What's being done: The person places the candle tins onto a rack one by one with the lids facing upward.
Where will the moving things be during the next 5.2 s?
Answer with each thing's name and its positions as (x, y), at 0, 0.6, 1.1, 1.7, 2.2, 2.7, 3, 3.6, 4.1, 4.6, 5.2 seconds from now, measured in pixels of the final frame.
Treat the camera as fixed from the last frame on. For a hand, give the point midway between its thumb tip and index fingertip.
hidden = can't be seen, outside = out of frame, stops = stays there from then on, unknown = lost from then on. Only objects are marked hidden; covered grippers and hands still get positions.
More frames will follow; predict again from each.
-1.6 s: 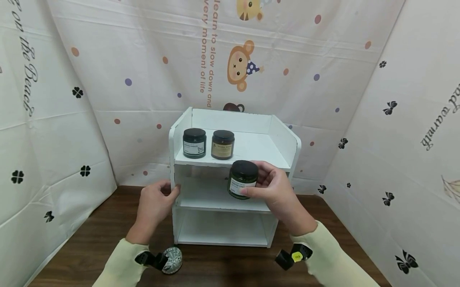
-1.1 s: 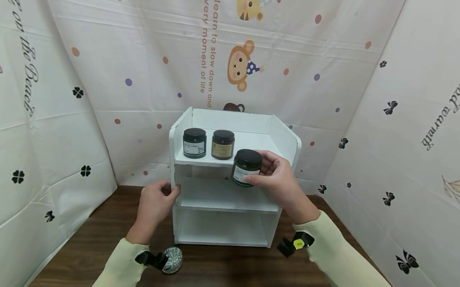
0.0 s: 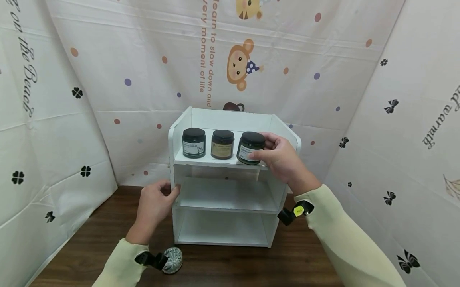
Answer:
right hand: (253, 146) (252, 142) (252, 143) (251, 143) (253, 143) (262, 147) (265, 151) (257, 179) (239, 206) (220, 226) (200, 242)

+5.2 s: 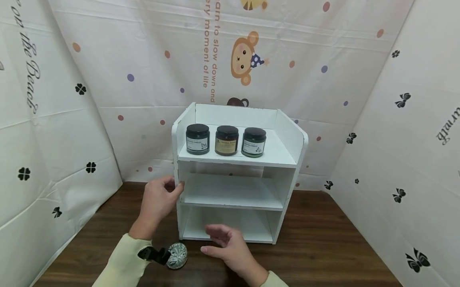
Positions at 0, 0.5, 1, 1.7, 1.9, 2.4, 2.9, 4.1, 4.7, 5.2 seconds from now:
right hand: (205, 240) (184, 254) (172, 257) stops

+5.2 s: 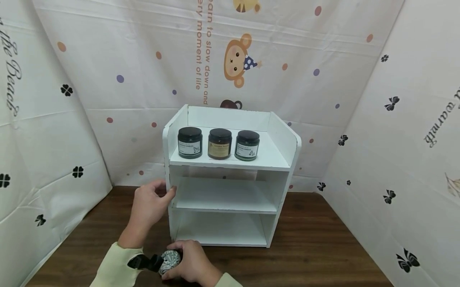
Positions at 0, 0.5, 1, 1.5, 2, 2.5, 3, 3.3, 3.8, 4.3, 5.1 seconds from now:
round leaf-patterned candle tin: (170, 261) (170, 262) (173, 262) (177, 260) (187, 255) (194, 252) (199, 250) (203, 251) (208, 249) (212, 246) (214, 240)
right hand: (163, 266) (163, 268) (167, 267) (171, 264) (180, 258) (188, 255) (193, 254) (197, 254) (204, 253) (208, 250) (211, 244)

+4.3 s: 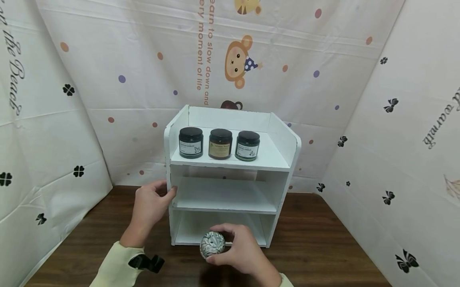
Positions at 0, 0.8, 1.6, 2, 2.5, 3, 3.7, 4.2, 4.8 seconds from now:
round leaf-patterned candle tin: (213, 245) (214, 239) (218, 233) (219, 231) (219, 229) (220, 227) (223, 224) stops
right hand: (208, 250) (211, 243) (214, 234) (216, 233) (216, 232) (218, 231) (222, 227) stops

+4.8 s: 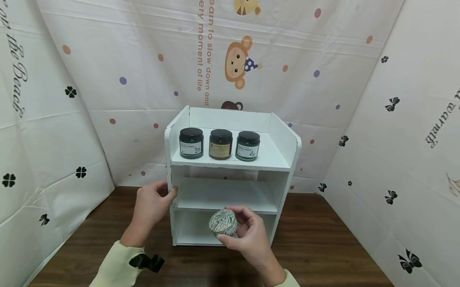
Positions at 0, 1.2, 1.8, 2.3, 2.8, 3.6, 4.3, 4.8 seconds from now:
round leaf-patterned candle tin: (224, 223) (225, 220) (225, 219) (230, 215) (232, 212) (238, 205) (243, 200) (247, 193)
right hand: (223, 225) (224, 222) (225, 220) (230, 217) (233, 215) (238, 208) (244, 201) (248, 193)

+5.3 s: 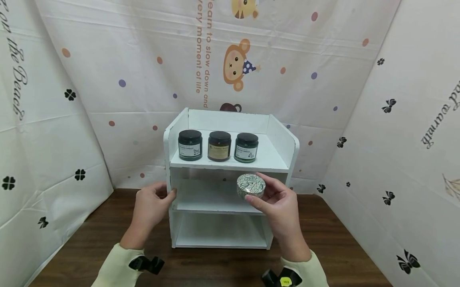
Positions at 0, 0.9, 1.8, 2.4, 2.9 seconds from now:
round leaf-patterned candle tin: (251, 187) (260, 174) (263, 164) (264, 161) hidden
right hand: (253, 187) (264, 172) (266, 164) (266, 160) unknown

